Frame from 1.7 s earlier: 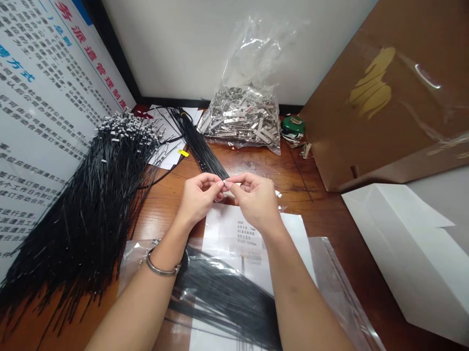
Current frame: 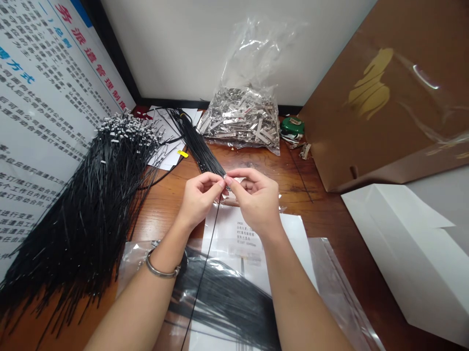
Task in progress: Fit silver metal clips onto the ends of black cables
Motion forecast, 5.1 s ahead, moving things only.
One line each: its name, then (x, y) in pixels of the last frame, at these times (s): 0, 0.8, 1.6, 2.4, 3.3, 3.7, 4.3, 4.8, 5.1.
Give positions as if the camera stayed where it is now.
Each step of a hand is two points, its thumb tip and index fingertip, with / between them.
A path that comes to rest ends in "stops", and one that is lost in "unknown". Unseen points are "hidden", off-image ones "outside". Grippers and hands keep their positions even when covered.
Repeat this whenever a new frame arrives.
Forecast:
thin black cable: (204, 265) (195, 263) (217, 263) (233, 262) (219, 262) (220, 263) (217, 262) (211, 262) (209, 262)

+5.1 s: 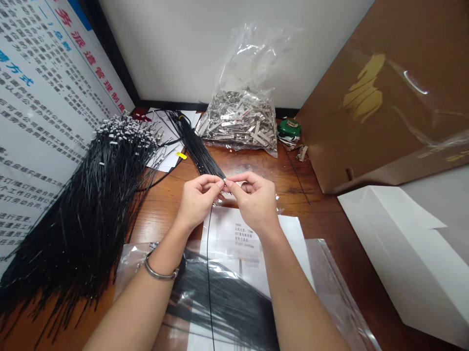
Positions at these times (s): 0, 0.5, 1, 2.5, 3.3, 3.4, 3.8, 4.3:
thin black cable: (207, 264) (207, 264) (207, 265) (201, 264) stops

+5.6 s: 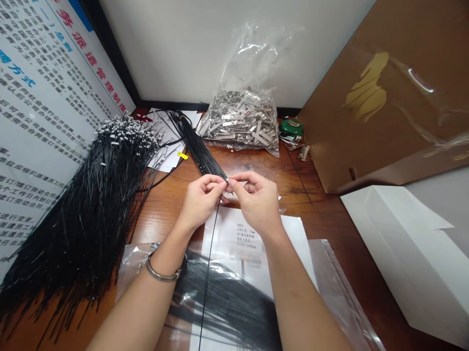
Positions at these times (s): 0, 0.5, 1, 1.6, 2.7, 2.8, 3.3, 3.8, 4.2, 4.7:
small silver metal clip: (227, 180) (226, 181) (227, 182) (208, 167) hidden hidden hidden hidden hidden hidden
left hand: (232, 183)/(225, 186) (230, 183)/(224, 187) (232, 183)/(225, 187) (212, 169)/(208, 171) (133, 158)/(146, 147) (155, 155)/(165, 148) (174, 193)/(186, 200) (180, 202)/(188, 211) (188, 187)/(197, 201) (215, 172)/(214, 175)
right hand: (229, 181)/(229, 182) (230, 184)/(229, 185) (229, 183)/(229, 184) (208, 208)/(211, 217) (236, 183)/(234, 184) (231, 189)/(227, 188) (222, 192)/(220, 192) (222, 192)/(219, 194) (227, 191)/(221, 195) (228, 184)/(226, 188)

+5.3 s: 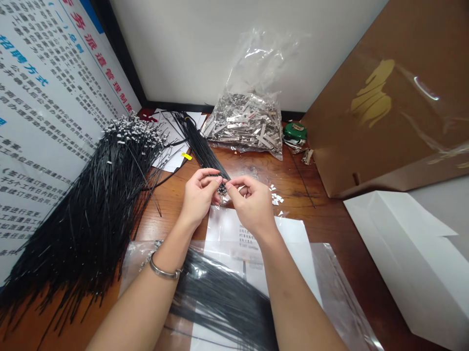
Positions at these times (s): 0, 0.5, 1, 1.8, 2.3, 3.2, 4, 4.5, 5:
thin black cable: (205, 156) (206, 156) (206, 156) (205, 156) (204, 156) (202, 162) (201, 164) (190, 198) (251, 241)
left hand: (226, 178)/(218, 174) (224, 179)/(219, 174) (227, 180)/(219, 174) (224, 179)/(215, 172) (222, 183)/(221, 175) (219, 170)/(225, 181) (219, 172)/(229, 171) (215, 175)/(220, 193) (259, 230)/(254, 225)
right hand: (227, 184)/(227, 189) (226, 184)/(225, 190) (228, 184)/(226, 190) (225, 185)/(222, 191) (220, 187)/(224, 193) (222, 196)/(226, 209) (212, 196)/(214, 188) (247, 187)/(240, 187) (270, 165)/(274, 169)

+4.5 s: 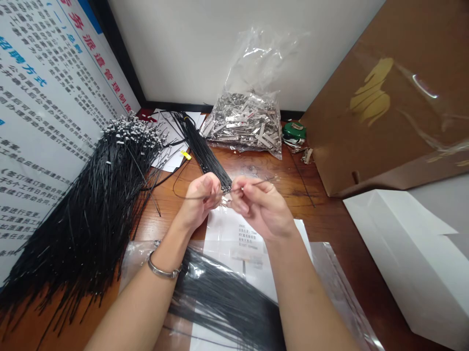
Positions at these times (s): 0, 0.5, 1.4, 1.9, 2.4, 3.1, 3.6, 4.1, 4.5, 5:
thin black cable: (189, 198) (250, 240) (217, 255) (212, 258) (211, 262) (208, 265) (206, 264) (195, 263) stops
small silver metal clip: hidden hidden hidden (268, 188) (238, 176) (239, 174) (235, 177) (232, 178) stops
left hand: (213, 174)/(219, 193) (258, 229)/(253, 224) (234, 183)/(232, 177) (233, 182)/(232, 182) (236, 182)/(232, 181) (236, 182)/(232, 185) (231, 180)/(229, 184) (235, 181)/(231, 188) (237, 182)/(231, 188) (239, 184)/(232, 189)
right hand: (246, 186)/(239, 186) (269, 164)/(273, 168) (279, 184)/(275, 181) (272, 192)/(267, 191) (238, 176)/(238, 175) (239, 174)/(240, 173) (233, 180)/(238, 177) (233, 180)/(235, 176) (233, 180)/(235, 179) (232, 181)/(235, 181)

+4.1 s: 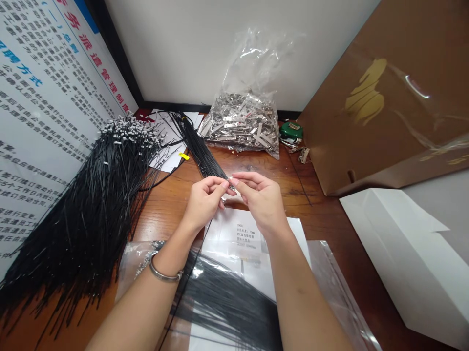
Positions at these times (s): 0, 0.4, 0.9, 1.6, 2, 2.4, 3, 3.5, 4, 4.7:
thin black cable: (193, 263) (192, 263) (191, 263) (192, 259) (191, 263) (194, 261) (190, 261) (189, 262) (191, 261) (210, 263)
left hand: (232, 181)/(229, 188) (235, 182)/(228, 188) (237, 184)/(230, 188) (237, 188)/(235, 192) (235, 182)/(230, 186) (231, 181)/(230, 187) (237, 185)/(235, 188) (239, 185)/(237, 188) (239, 186)/(238, 188) (239, 189)/(236, 194)
right hand: (230, 180)/(232, 176) (230, 180)/(233, 179) (229, 181)/(233, 181) (234, 178)/(237, 177) (233, 178)/(236, 178) (232, 178)/(235, 178) (234, 177)/(238, 176) (233, 178)/(238, 177) (232, 178)/(237, 176) (240, 176)/(243, 173)

